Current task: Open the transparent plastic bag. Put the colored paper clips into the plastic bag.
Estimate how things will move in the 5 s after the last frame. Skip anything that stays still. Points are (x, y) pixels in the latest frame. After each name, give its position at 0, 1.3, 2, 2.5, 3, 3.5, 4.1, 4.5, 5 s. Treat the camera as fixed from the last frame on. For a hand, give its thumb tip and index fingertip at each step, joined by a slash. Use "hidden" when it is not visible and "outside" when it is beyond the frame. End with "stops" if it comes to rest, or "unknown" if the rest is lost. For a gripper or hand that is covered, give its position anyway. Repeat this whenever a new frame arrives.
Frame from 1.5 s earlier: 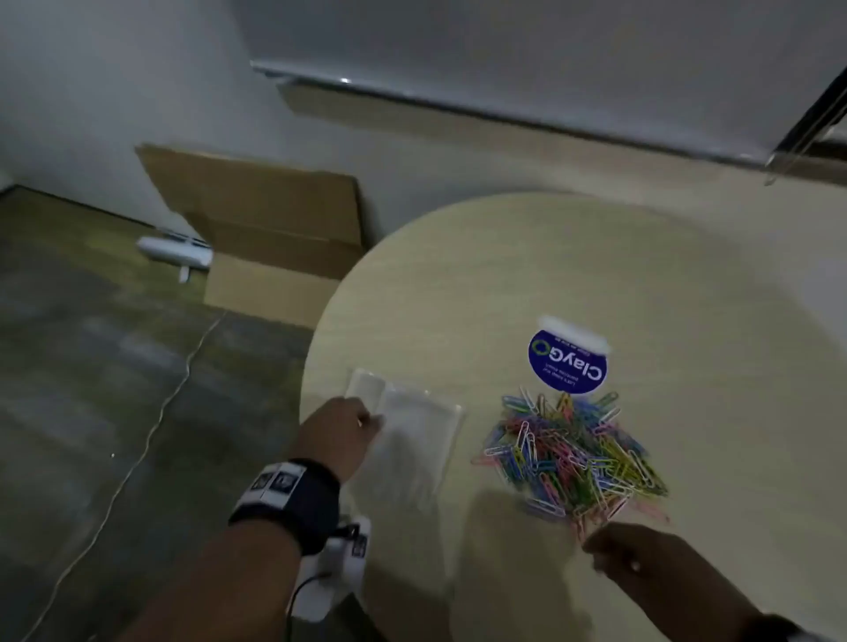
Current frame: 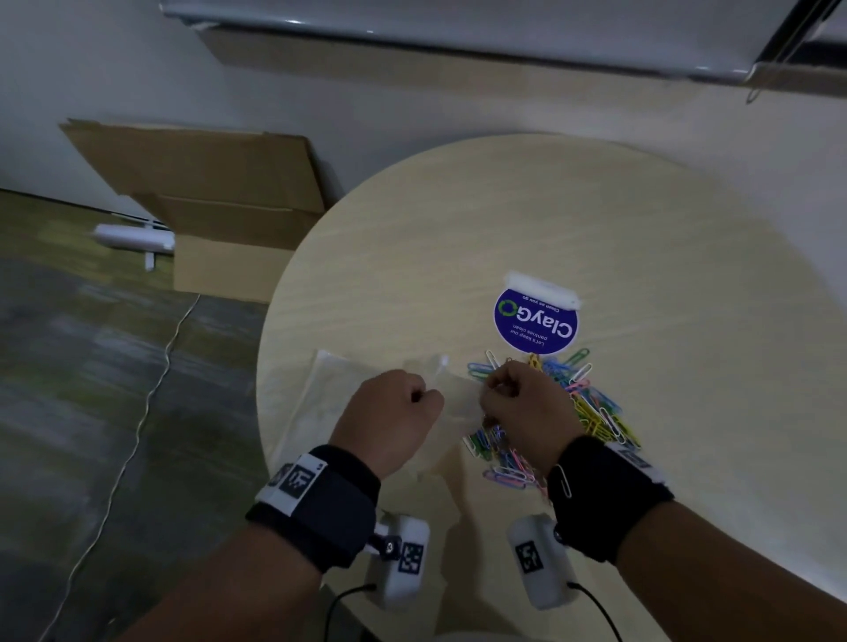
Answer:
bunch of colored paper clips: hidden hidden (548, 386) (491, 388) (489, 388) hidden hidden hidden hidden
left hand: (435, 391)/(404, 403) (454, 458)/(433, 368) (462, 437)/(433, 357) (476, 446)/(451, 371) (479, 433)/(456, 375) (468, 407)/(464, 384) (439, 379)/(452, 380) (452, 363)/(434, 392) (449, 385)/(445, 411)
right hand: (479, 392)/(482, 395) (564, 408)/(588, 400) (548, 397)/(549, 398) (496, 409)/(495, 385) (508, 385)/(493, 379) (491, 414)/(483, 408) (484, 395)/(484, 396) (490, 388)/(488, 392) (499, 369)/(493, 388)

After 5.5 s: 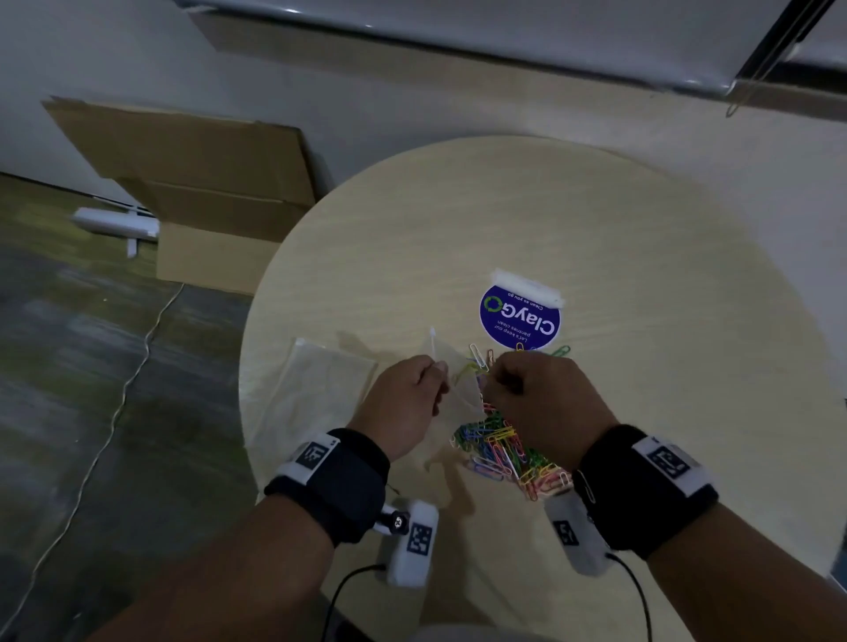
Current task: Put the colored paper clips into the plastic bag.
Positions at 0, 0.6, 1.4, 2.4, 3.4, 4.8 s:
transparent plastic bag: (451, 385) (453, 395) (476, 411) (481, 407) (462, 406) (477, 409)
bunch of colored paper clips: hidden hidden (549, 433) (522, 395) hidden hidden
left hand: (440, 361)/(441, 395) (429, 379)/(395, 398) (465, 393)/(449, 416) (475, 368)/(477, 389) (445, 375)/(444, 397) (466, 364)/(471, 382)
right hand: (489, 379)/(505, 398) (473, 384)/(479, 386) (538, 454)/(546, 421) (525, 405)/(522, 409) (537, 370)/(543, 340) (514, 399)/(511, 399)

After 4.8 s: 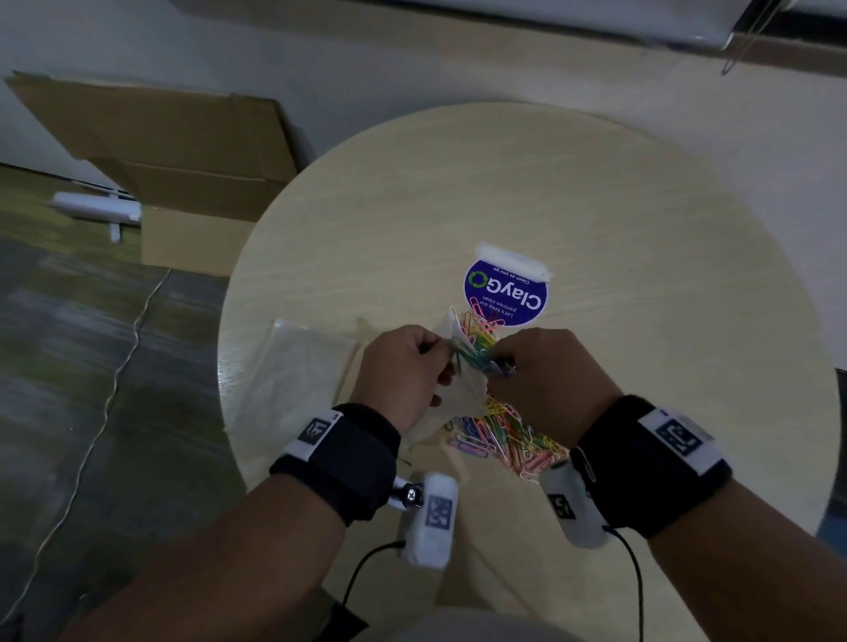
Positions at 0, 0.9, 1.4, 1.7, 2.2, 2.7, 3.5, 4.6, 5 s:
transparent plastic bag: (457, 387) (455, 381) (452, 380) (456, 382) (458, 375) (458, 386) (434, 371) (421, 385) (424, 386)
bunch of colored paper clips: hidden hidden hidden (520, 398) (536, 366) (465, 359) hidden hidden hidden
left hand: (445, 340)/(450, 359) (441, 341)/(447, 357) (435, 343)/(437, 358) (446, 344)/(449, 361) (450, 340)/(452, 361) (452, 339)/(459, 357) (460, 430)/(418, 337) (413, 423)/(393, 362) (418, 420)/(397, 360)
right hand: (494, 375)/(491, 375) (481, 348)/(460, 337) (509, 453)/(550, 437) (515, 421)/(527, 397) (550, 379)/(540, 368) (465, 364)/(465, 360) (454, 350)/(454, 356) (500, 376)/(524, 363) (508, 392)/(517, 375)

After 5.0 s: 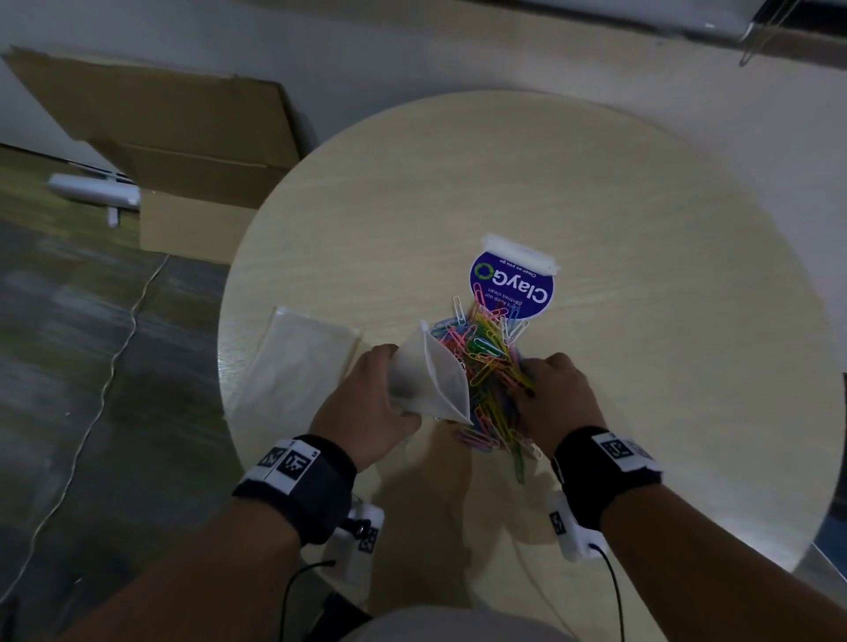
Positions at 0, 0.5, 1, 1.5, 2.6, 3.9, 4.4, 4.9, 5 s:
bunch of colored paper clips: (517, 380) (534, 347) (457, 356) hidden hidden hidden hidden hidden hidden
bunch of colored paper clips: hidden hidden hidden hidden hidden hidden (520, 397) (509, 359) (476, 363)
left hand: (421, 412)/(401, 350) (423, 394)/(406, 359) (430, 401)/(415, 359) (427, 402)/(416, 369) (435, 389)/(393, 349) (401, 419)/(397, 374) (404, 417)/(401, 372) stops
right hand: (512, 386)/(521, 368) (528, 356)/(533, 369) (457, 370)/(455, 355) (470, 357)/(475, 353) (464, 368)/(473, 380) (504, 402)/(538, 374) (507, 402)/(518, 395) (504, 366)/(497, 359) (479, 367)/(474, 366)

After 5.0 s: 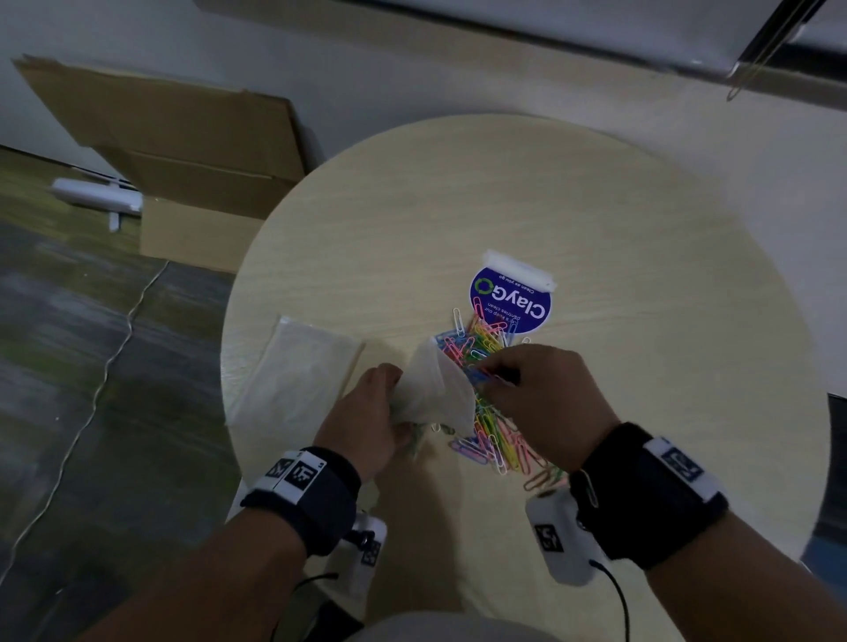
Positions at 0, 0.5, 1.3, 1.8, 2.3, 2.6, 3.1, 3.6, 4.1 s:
transparent plastic bag: (431, 390) (429, 390) (418, 397) (420, 401) (424, 398) (423, 398) (428, 395) (417, 411) (419, 393)
bunch of colored paper clips: hidden hidden hidden (502, 414) (535, 385) (474, 385) (449, 391) hidden hidden
left hand: (410, 424)/(403, 384) (408, 425)/(402, 387) (398, 433)/(391, 400) (399, 434)/(392, 400) (401, 431)/(394, 394) (402, 432)/(395, 396) (400, 433)/(394, 392) (394, 444)/(388, 405) (412, 437)/(392, 375)
right hand: (480, 379)/(475, 378) (524, 397)/(532, 393) (501, 391)/(528, 382) (505, 434)/(502, 412) (521, 394)/(526, 400) (466, 404)/(482, 405) (470, 376)/(453, 362) (483, 400)/(480, 376) (454, 390)/(458, 402)

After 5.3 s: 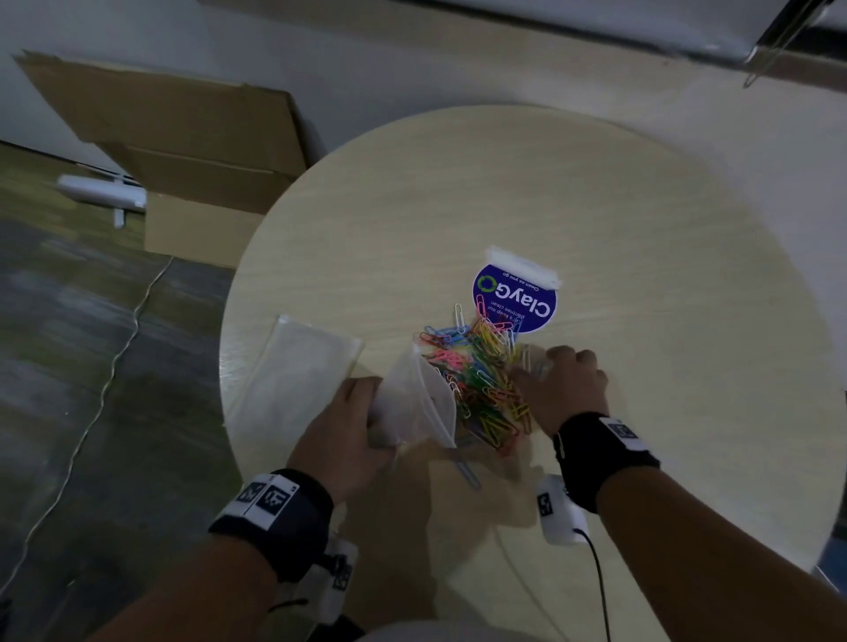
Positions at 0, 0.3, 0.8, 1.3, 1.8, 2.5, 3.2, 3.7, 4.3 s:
transparent plastic bag: (414, 401) (422, 406) (413, 400) (412, 399) (418, 397) (397, 409) (400, 408) (406, 404) (408, 396)
bunch of colored paper clips: hidden (501, 387) (520, 372) (434, 383) hidden hidden hidden hidden hidden
bunch of colored paper clips: hidden hidden hidden hidden hidden hidden (490, 386) (517, 387) (431, 386)
left hand: (395, 448)/(385, 390) (397, 444)/(386, 391) (398, 435)/(384, 400) (401, 430)/(385, 407) (402, 434)/(383, 399) (383, 449)/(373, 389) (385, 445)/(373, 389) (387, 443)/(375, 389) (396, 442)/(384, 398)
right hand: (511, 369)/(550, 360) (500, 395)/(510, 381) (520, 382)/(514, 377) (440, 397)/(446, 398) (460, 379)/(465, 376) (515, 422)/(539, 402) (468, 398)/(503, 375) (512, 392)/(509, 388) (436, 392)/(442, 397)

